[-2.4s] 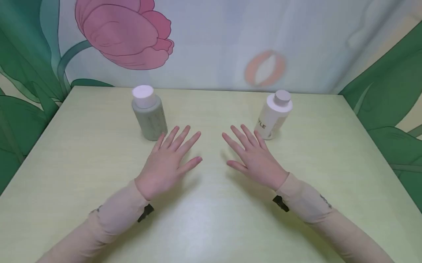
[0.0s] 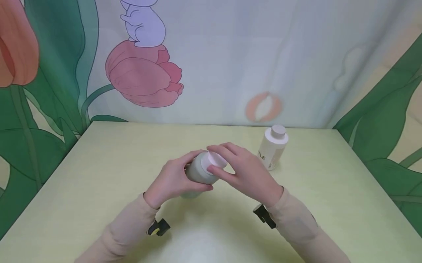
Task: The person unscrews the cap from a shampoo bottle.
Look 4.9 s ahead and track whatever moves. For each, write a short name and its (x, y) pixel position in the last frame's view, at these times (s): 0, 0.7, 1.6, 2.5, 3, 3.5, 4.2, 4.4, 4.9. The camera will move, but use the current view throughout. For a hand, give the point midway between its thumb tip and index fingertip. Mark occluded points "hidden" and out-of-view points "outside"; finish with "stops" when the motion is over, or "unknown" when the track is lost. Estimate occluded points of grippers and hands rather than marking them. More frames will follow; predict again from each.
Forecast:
gray-green shampoo bottle: (199, 170) (205, 180) (208, 181) stops
white bottle cap: (215, 162) (220, 172) (223, 170) stops
left hand: (206, 166) (210, 175) stops
right hand: (204, 156) (211, 168) (215, 166) (217, 167) (217, 166) (218, 168) (217, 167) (219, 166) (219, 164)

